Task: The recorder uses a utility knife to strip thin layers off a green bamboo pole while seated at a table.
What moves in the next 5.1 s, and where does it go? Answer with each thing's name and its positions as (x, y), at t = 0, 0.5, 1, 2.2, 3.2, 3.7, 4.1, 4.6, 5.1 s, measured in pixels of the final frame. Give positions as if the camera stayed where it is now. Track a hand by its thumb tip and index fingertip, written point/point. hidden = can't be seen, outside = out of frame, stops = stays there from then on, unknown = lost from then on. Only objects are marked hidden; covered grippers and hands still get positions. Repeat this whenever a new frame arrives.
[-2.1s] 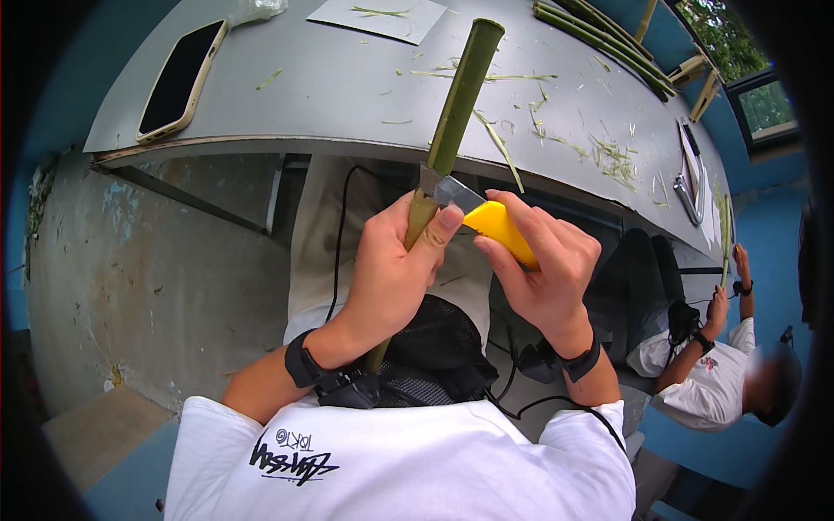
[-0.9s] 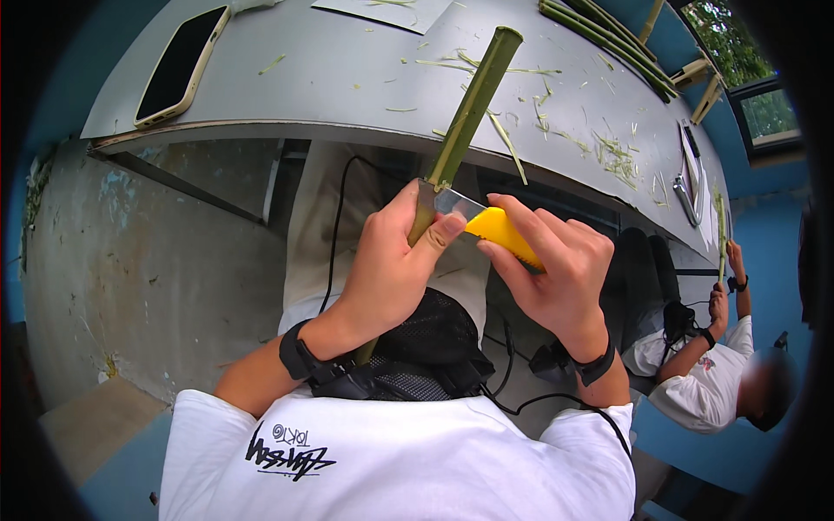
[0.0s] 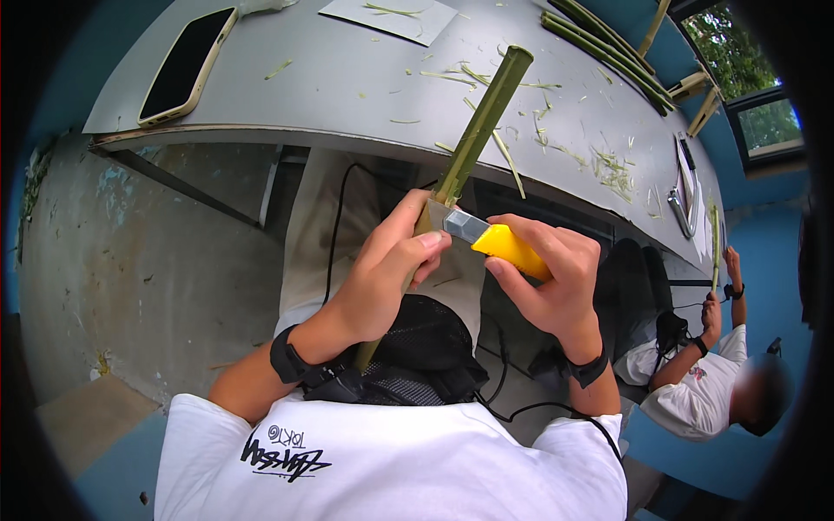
yellow utility knife: (496, 242) (497, 243) (496, 245) (498, 246) (497, 229) (506, 227) (506, 228) (508, 229) (517, 217)
left hand: (440, 240)/(450, 218) (447, 236)/(447, 208) (465, 236)/(460, 229) (466, 238)/(462, 235) (467, 211)/(450, 239) (470, 223)/(459, 236) (478, 216)/(467, 201) (478, 219)/(461, 219) (489, 204)/(456, 230)
right hand: (487, 261)/(499, 222) (488, 259)/(495, 217) (484, 261)/(495, 215) (487, 264)/(494, 218) (483, 244)/(500, 203) (495, 243)/(510, 201) (492, 243)/(515, 209) (498, 245)/(518, 210) (508, 236)/(529, 194)

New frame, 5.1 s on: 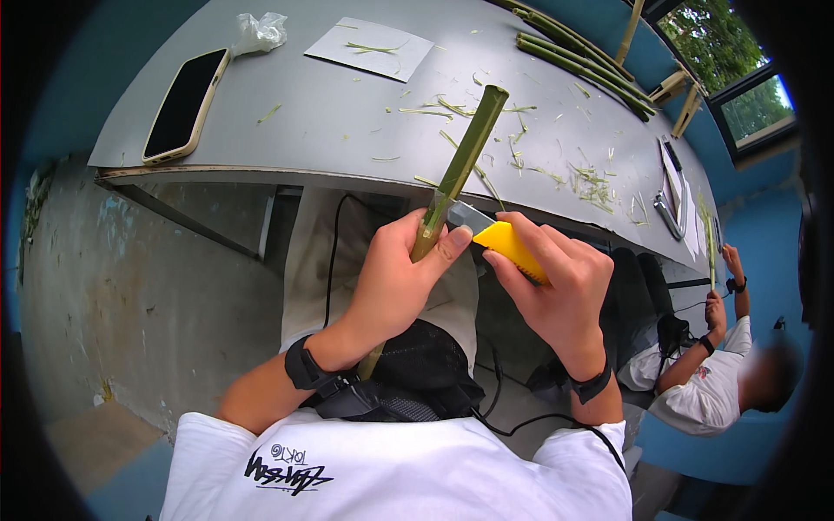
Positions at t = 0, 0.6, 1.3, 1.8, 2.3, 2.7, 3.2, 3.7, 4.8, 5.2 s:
yellow utility knife: (498, 238) (520, 221) (612, 141) (471, 240) (480, 230) (550, 254) (536, 256) (491, 261) (487, 267) (484, 266)
left hand: (469, 228)/(441, 255) (448, 221)/(453, 246) (449, 241)/(450, 256) (459, 262)/(453, 255) (457, 270)/(450, 265) (453, 267)/(448, 257) (444, 262)/(451, 253) (447, 263)/(454, 242) (463, 263)/(456, 253) (459, 260)/(453, 250)
right hand: (491, 257)/(507, 215) (513, 238)/(527, 200) (598, 147)/(609, 131) (492, 231)/(465, 204) (493, 226)/(483, 204) (527, 252)/(542, 226) (530, 275)/(539, 248) (489, 279)/(495, 244) (483, 286)/(486, 247) (478, 284)/(482, 240)

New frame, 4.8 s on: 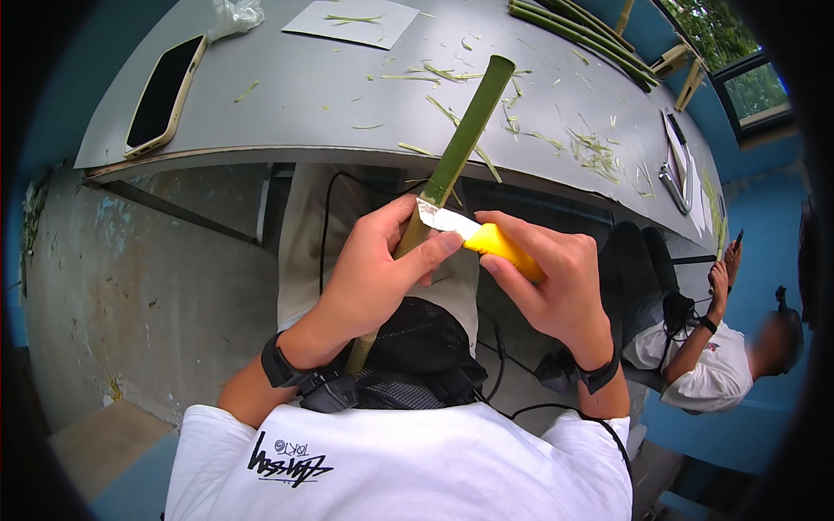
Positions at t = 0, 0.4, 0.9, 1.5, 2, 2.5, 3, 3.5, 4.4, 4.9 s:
yellow utility knife: (487, 240) (485, 239) (483, 240) (489, 224) (484, 240) (486, 237) (501, 215) (627, 133) (495, 219) (642, 114)
left hand: (461, 236)/(454, 226) (457, 234)/(451, 223) (455, 235)/(444, 233) (457, 217)/(439, 243) (450, 241)/(453, 218) (448, 248)/(443, 226) (441, 223)/(436, 236) (445, 233)/(435, 245) (435, 217)/(429, 242) (452, 228)/(435, 256)
right hand: (484, 260)/(486, 219) (478, 259)/(481, 211) (479, 258)/(482, 208) (491, 242)/(492, 192) (477, 260)/(484, 215) (480, 254)/(484, 205) (500, 225)/(506, 176) (615, 142)/(628, 119) (489, 237)/(488, 186) (627, 117)/(640, 97)

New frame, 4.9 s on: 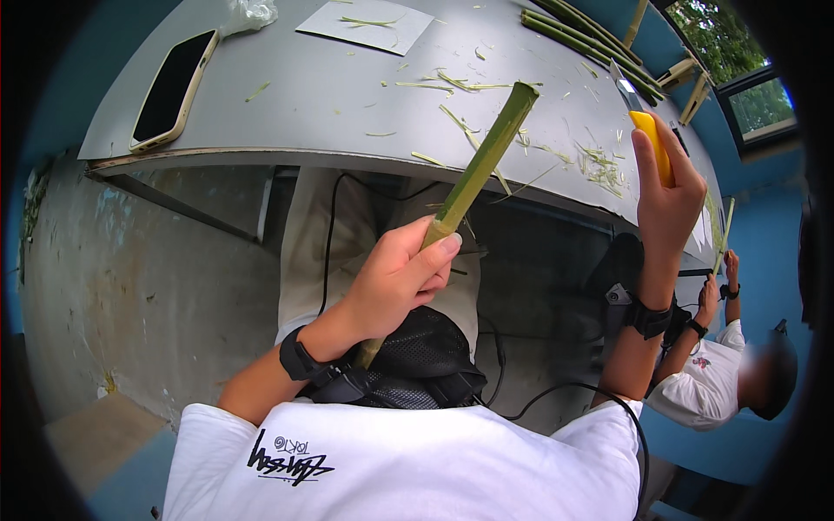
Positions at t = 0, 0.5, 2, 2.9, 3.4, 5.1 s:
green bamboo pole: (442, 227) (427, 213) (418, 213) (421, 205) stops
yellow utility knife: (646, 129) (508, 231) (467, 256) (474, 242) (483, 233) (514, 198)
left hand: (456, 237)/(438, 263) (438, 233)/(436, 226) (435, 249)/(430, 237) (448, 229)/(443, 222) (455, 221)/(445, 227) (466, 202)/(449, 222)
right hand: (631, 132)/(645, 112) (496, 254)/(504, 205) (454, 275)/(474, 235) (461, 263)/(483, 226) (471, 254)/(490, 215) (504, 218)/(527, 182)

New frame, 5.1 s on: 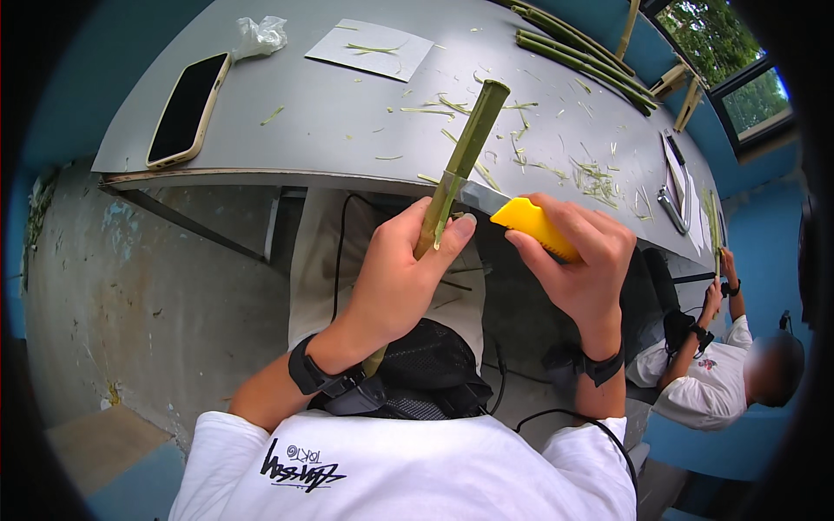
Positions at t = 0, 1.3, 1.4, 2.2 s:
yellow utility knife: (516, 215) (657, 127) (654, 126) (461, 215)
left hand: (472, 220)/(456, 239) (467, 245)/(443, 261) (465, 244)/(442, 259) (464, 273)/(450, 230)
right hand: (507, 234)/(528, 199) (645, 133)/(660, 128) (645, 134)/(660, 127) (466, 237)/(467, 205)

